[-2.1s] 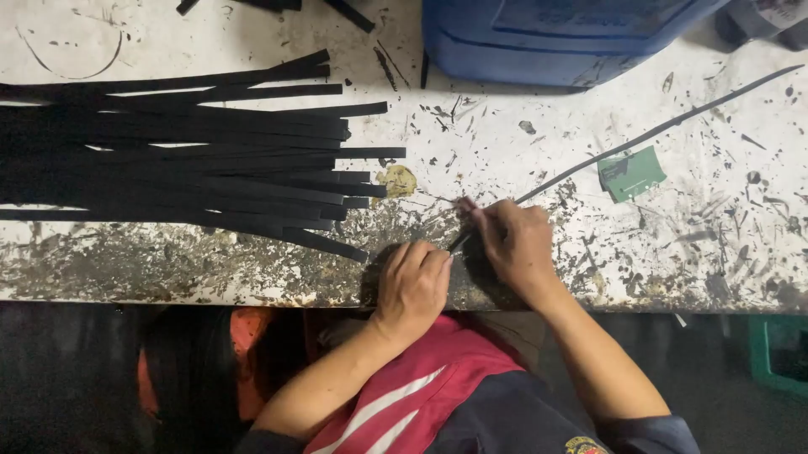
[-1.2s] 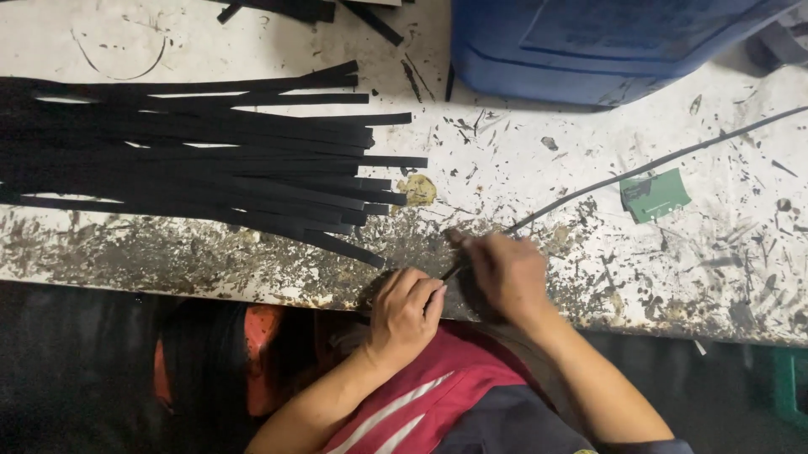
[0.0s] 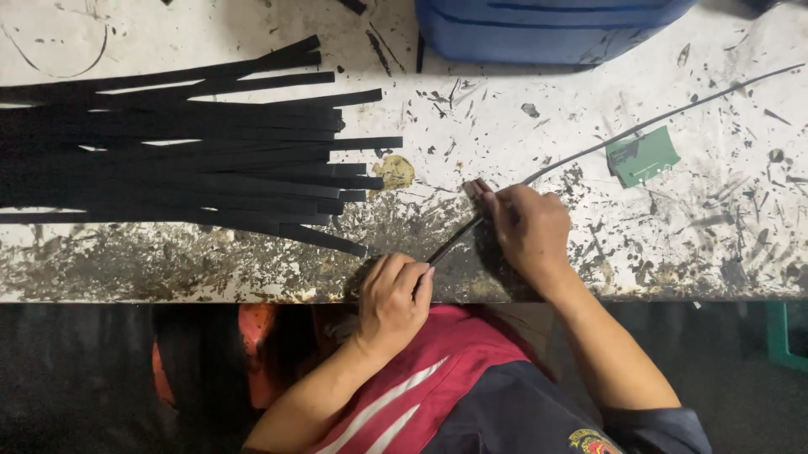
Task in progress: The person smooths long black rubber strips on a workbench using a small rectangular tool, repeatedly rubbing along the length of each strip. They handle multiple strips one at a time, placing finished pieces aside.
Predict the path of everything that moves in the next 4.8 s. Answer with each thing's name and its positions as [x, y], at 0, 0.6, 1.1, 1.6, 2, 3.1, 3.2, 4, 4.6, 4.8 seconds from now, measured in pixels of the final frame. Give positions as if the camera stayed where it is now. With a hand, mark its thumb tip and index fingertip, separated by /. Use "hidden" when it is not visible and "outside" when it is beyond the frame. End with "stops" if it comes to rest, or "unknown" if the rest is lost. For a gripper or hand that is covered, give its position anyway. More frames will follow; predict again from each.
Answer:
long black rubber strip: [543, 172] [536, 180] [536, 182] [543, 183] [547, 179] [530, 176] [532, 178] [534, 173] [480, 221] [473, 227]
small reddish-brown rectangular tool: [484, 195] [437, 237] [481, 197] [484, 197] [492, 193] [478, 194] [482, 196] stops
left hand: [430, 269]/[427, 272] [442, 257]/[441, 258] [426, 272]/[423, 273] [448, 256]/[444, 253] [431, 266]/[427, 268] [442, 257]/[435, 257] [444, 256]/[439, 258] [438, 268]/[439, 265] [410, 293]/[415, 282] [404, 300]/[403, 290]
right hand: [489, 200]/[496, 200] [444, 239]/[448, 238] [490, 203]/[498, 207] [494, 202]/[499, 203] [490, 205]/[496, 205] [483, 199]/[490, 201] [487, 203]/[495, 203] stops

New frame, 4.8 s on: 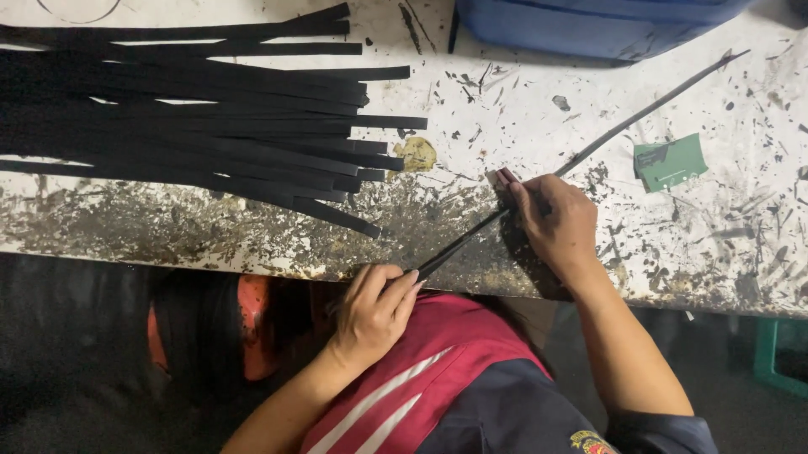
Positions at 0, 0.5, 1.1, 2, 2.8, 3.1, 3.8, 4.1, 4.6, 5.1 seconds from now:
long black rubber strip: [492, 217] [551, 183] [536, 192] [551, 181] [551, 183] [557, 180] [559, 182] [578, 178] [564, 183] [560, 186]
small reddish-brown rectangular tool: [506, 183] [495, 195] [470, 208] [489, 195] [572, 225] [582, 217] [527, 193] [550, 185] [479, 223] [533, 192]
left hand: [417, 285]/[416, 275] [428, 271]/[433, 268] [394, 294]/[402, 285] [411, 271]/[418, 260] [448, 257]/[467, 242] [465, 242]/[483, 233] [464, 245]/[470, 240] [465, 244]/[470, 242] [458, 246]/[462, 244] [452, 249]/[455, 247]
right hand: [512, 189]/[520, 191] [499, 201]/[507, 201] [478, 214]/[484, 212] [491, 201]/[498, 202] [570, 240]/[573, 211] [577, 229]/[582, 233] [543, 211]/[531, 185] [563, 207]/[556, 178] [498, 252]/[482, 223] [550, 217]/[539, 190]

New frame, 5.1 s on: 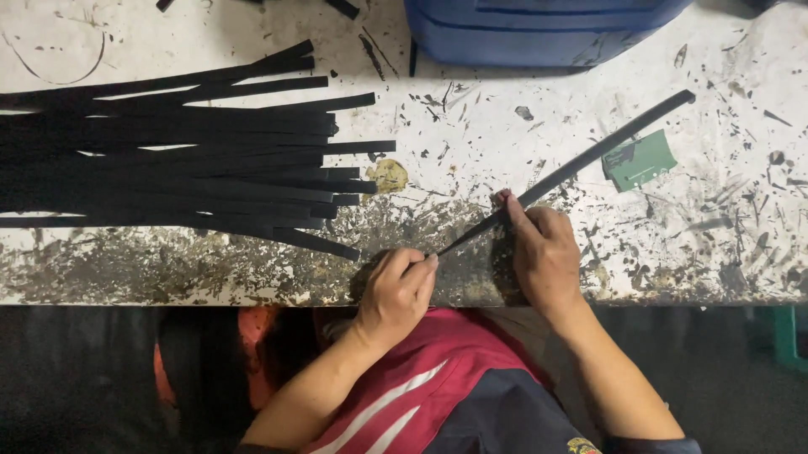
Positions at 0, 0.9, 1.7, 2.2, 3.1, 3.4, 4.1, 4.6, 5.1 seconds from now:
long black rubber strip: [530, 195] [530, 185] [531, 192] [519, 188] [513, 193] stops
small reddish-brown rectangular tool: [506, 203] [455, 234] [498, 211] [450, 242] [445, 244] [451, 237] [447, 242] [462, 241] [478, 219]
left hand: [432, 266]/[435, 264] [435, 265]/[438, 264] [443, 258]/[442, 260] [443, 258]/[441, 260] [442, 262]/[440, 265] [440, 258]/[440, 262] [441, 261]/[439, 262] [449, 253]/[446, 259] [446, 259]/[442, 261]
right hand: [526, 226]/[512, 200] [479, 256]/[461, 232] [519, 237]/[502, 209] [478, 266]/[456, 241] [468, 268]/[445, 243] [475, 262]/[456, 236] [470, 265]/[448, 243] [488, 267]/[466, 241] [501, 245]/[485, 219]

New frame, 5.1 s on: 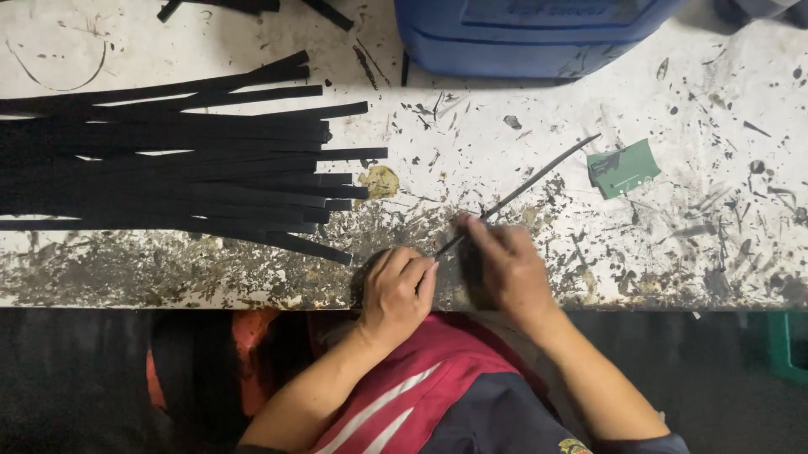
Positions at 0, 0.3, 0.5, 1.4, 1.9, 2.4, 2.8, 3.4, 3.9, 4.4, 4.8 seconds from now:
long black rubber strip: [502, 203] [505, 201] [508, 202] [499, 202] [505, 209] [488, 206] [486, 207] [483, 210] [473, 227] [490, 208] [473, 228]
small reddish-brown rectangular tool: [467, 223] [470, 220] [483, 212] [445, 238] [475, 229] [435, 250] [448, 242] [470, 229] [481, 214] [476, 219] [484, 213]
left hand: [435, 262]/[431, 265] [435, 263]/[432, 265] [445, 255]/[441, 251] [434, 266]/[430, 269] [445, 258]/[442, 261] [431, 268]/[429, 268] [433, 266]/[432, 268] [438, 264]/[436, 265] [440, 266]/[438, 266] [450, 257]/[447, 258] [439, 267]/[435, 268]
right hand: [490, 248]/[474, 224] [484, 250]/[466, 224] [501, 236]/[488, 211] [468, 262]/[451, 237] [498, 256]/[480, 226] [458, 274]/[438, 254] [474, 266]/[455, 240] [494, 252]/[479, 227] [505, 236]/[487, 211] [499, 244]/[483, 217] [507, 236]/[489, 211]

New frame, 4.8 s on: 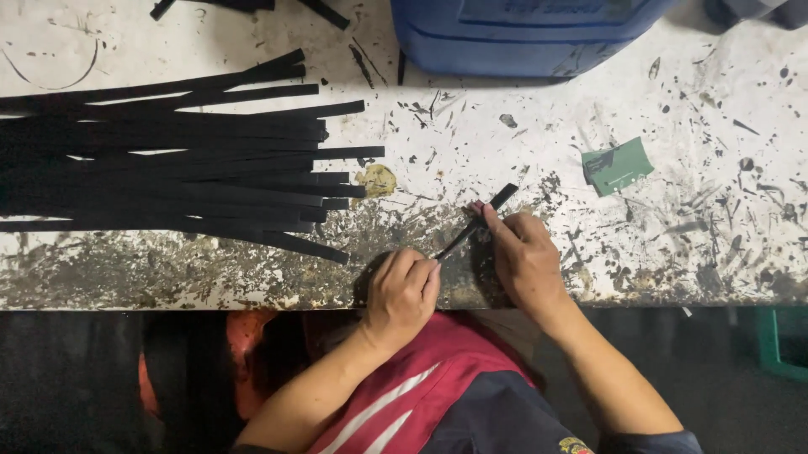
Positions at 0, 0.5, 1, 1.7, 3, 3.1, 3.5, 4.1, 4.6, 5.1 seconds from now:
long black rubber strip: [472, 226] [471, 218] [471, 223] [469, 225] [456, 241] [461, 235] [455, 244] [464, 236] [463, 242] [463, 270]
small reddish-brown rectangular tool: [482, 212] [447, 235] [445, 251] [438, 248] [472, 218] [503, 200] [471, 225] [496, 206] [531, 205] [547, 225]
left hand: [438, 265]/[435, 266] [437, 264]/[433, 265] [438, 261]/[437, 264] [436, 264]/[435, 267] [442, 258]/[438, 263] [442, 259]/[439, 263] [442, 257]/[438, 267] [442, 260]/[438, 270] [440, 269]/[438, 275] [458, 287]/[452, 275]
right hand: [505, 234]/[487, 209] [473, 258]/[452, 232] [467, 274]/[448, 254] [465, 269]/[443, 246] [491, 241]/[479, 217] [524, 227]/[511, 198] [491, 254]/[476, 224] [515, 232]/[501, 207] [548, 219]/[543, 191] [470, 263]/[471, 238]

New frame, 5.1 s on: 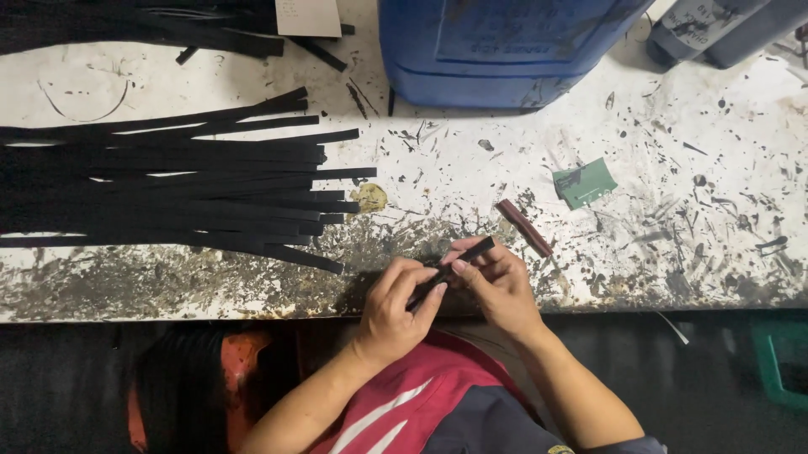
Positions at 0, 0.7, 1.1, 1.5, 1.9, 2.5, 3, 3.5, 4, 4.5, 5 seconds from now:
long black rubber strip: [447, 270] [449, 275] [453, 270] [441, 277] [376, 322] outside [66, 419] [162, 368] hidden hidden hidden
left hand: [442, 284]/[437, 273] [439, 290]/[436, 274] [422, 297]/[419, 284] [419, 299]/[416, 286] [295, 431]/[277, 421] outside outside [164, 367]/[155, 366] [264, 319]/[263, 323] [168, 433]/[161, 433] [150, 438]/[147, 435]
right hand: [454, 264]/[454, 242] [481, 247]/[467, 241] [505, 232]/[490, 225] [453, 267]/[439, 263] [444, 237]/[432, 238] [238, 414]/[236, 421] [195, 353]/[201, 349] [238, 373]/[241, 374] outside [273, 376]/[277, 369] [299, 355]/[298, 348]

